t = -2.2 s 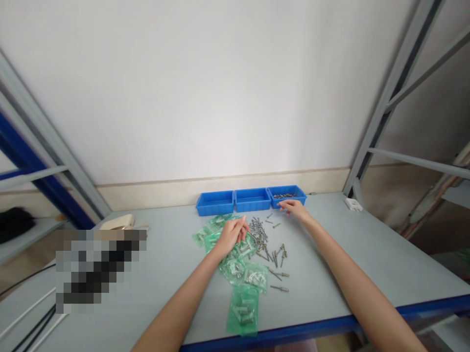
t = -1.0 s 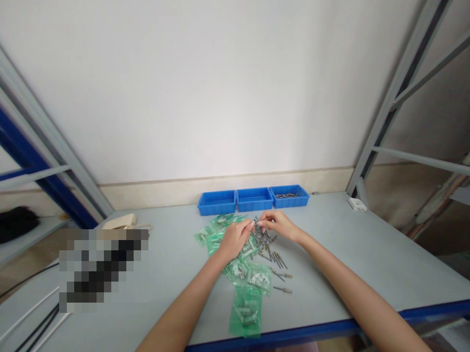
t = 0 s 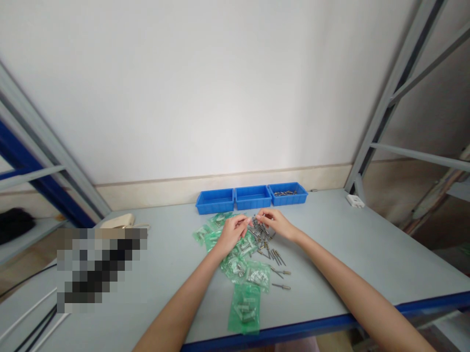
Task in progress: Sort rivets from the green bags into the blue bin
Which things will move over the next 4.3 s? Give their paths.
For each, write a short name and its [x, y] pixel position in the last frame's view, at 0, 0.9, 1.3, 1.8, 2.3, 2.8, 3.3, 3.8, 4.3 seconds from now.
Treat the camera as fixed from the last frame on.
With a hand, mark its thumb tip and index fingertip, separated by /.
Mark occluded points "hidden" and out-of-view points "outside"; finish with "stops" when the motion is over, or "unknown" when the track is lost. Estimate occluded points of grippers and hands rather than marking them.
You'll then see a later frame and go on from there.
small metal rivet: [254, 218] [275, 197] hidden hidden hidden hidden hidden hidden hidden
small metal rivet: hidden hidden hidden hidden [254, 221] [252, 219] [252, 218] [263, 208] hidden
right hand: [256, 217]/[260, 225] [277, 195]/[277, 204] [280, 205]/[279, 206] [264, 232]/[265, 231] [254, 219]/[258, 223] [254, 219]/[257, 223] [254, 218]/[258, 225] [265, 205]/[270, 216] [292, 188]/[289, 200]

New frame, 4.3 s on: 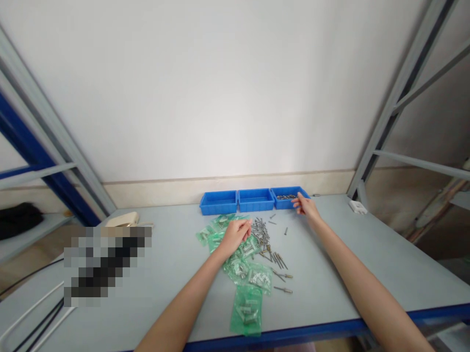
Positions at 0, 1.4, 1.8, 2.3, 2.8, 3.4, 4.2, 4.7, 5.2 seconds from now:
small metal rivet: hidden hidden [255, 225] [256, 220] [256, 218] [260, 215] hidden hidden hidden
left hand: [253, 220]/[249, 236] [255, 224]/[253, 218] [255, 224]/[253, 231] [253, 220]/[249, 230] [252, 218]/[248, 228] [248, 216]/[247, 230] [250, 217]/[247, 233] [252, 220]/[249, 235] [254, 222]/[251, 237]
right hand: [295, 192]/[292, 204] [271, 229]/[268, 229] [260, 225]/[259, 225] [260, 217]/[263, 230] [260, 217]/[263, 229] [262, 211]/[266, 224] [272, 250]/[270, 244] [272, 238]/[270, 238] [275, 245]/[270, 238]

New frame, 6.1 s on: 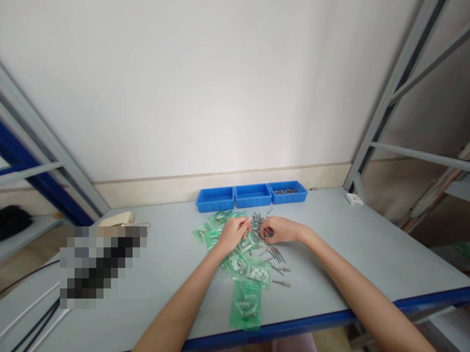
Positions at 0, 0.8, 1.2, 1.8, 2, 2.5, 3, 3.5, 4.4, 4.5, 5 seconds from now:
small metal rivet: hidden hidden [257, 217] [257, 216] [257, 216] [255, 217] [253, 215] [251, 214] [269, 196] [283, 190] hidden
left hand: [252, 219]/[249, 233] [252, 219]/[249, 234] [254, 219]/[257, 224] [260, 227]/[261, 224] [259, 227]/[260, 222] [257, 225]/[259, 220] [252, 216]/[250, 224] [248, 213]/[249, 219] [245, 211]/[244, 226] stops
right hand: [269, 242]/[263, 241] [268, 227]/[261, 229] [254, 218]/[257, 218] [258, 211]/[255, 211] [258, 211]/[253, 208] [256, 211]/[254, 215] [256, 211]/[257, 216] [255, 214]/[255, 219] [272, 193]/[274, 204] [287, 184]/[285, 194] [271, 225]/[269, 222]

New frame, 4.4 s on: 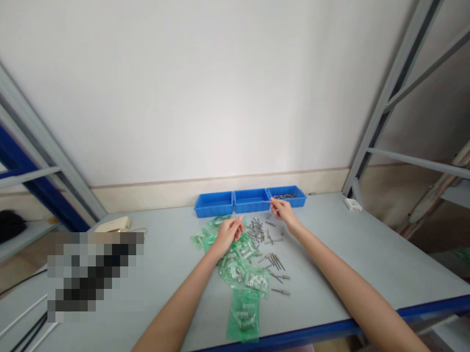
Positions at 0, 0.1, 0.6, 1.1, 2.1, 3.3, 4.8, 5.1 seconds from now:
small metal rivet: [268, 201] [282, 195] hidden hidden hidden hidden hidden hidden
small metal rivet: hidden hidden hidden hidden [253, 225] [262, 209] hidden hidden
left hand: [244, 217]/[243, 233] [244, 216]/[243, 232] [245, 217]/[243, 232] [246, 218]/[244, 233] [250, 225]/[246, 235] [246, 219]/[247, 232] [248, 222]/[248, 235] [251, 226]/[250, 228]
right hand: [271, 198]/[273, 209] [286, 189]/[284, 200] [270, 231]/[269, 228] [265, 238]/[265, 239] [256, 223]/[259, 232] [265, 205]/[268, 217] [264, 235]/[264, 234] [259, 230]/[258, 231]

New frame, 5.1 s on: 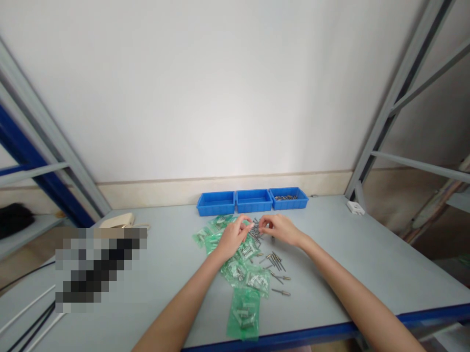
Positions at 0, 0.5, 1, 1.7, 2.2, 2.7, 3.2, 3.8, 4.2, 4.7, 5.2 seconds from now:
small metal rivet: hidden hidden hidden hidden hidden hidden [258, 231] [258, 221] [255, 219] stops
right hand: [261, 230]/[260, 230] [257, 222]/[262, 231] [258, 218]/[264, 230] [257, 222]/[262, 230] [293, 190]/[291, 202] [269, 261]/[267, 256] [262, 230]/[263, 231] [259, 218]/[265, 226] [258, 217]/[261, 221] [258, 216]/[264, 230] [258, 218]/[261, 226]

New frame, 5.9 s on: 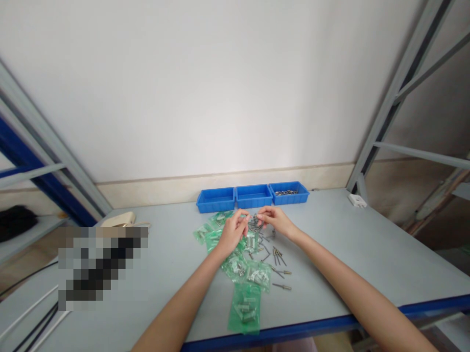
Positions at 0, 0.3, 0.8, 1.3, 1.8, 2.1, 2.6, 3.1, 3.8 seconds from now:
small metal rivet: [252, 216] [258, 214] [290, 193] hidden hidden hidden hidden hidden hidden
left hand: [250, 217]/[250, 221] [251, 217]/[250, 230] [249, 216]/[247, 231] [250, 216]/[247, 231] [256, 224]/[254, 232] [255, 222]/[248, 233] [253, 220]/[250, 225] stops
right hand: [257, 216]/[259, 219] [258, 211]/[264, 220] [290, 196]/[292, 205] [273, 255]/[271, 252] [258, 227]/[258, 228] [257, 226]/[261, 231] [258, 219]/[259, 226] [257, 217]/[260, 227] [306, 185]/[302, 195]

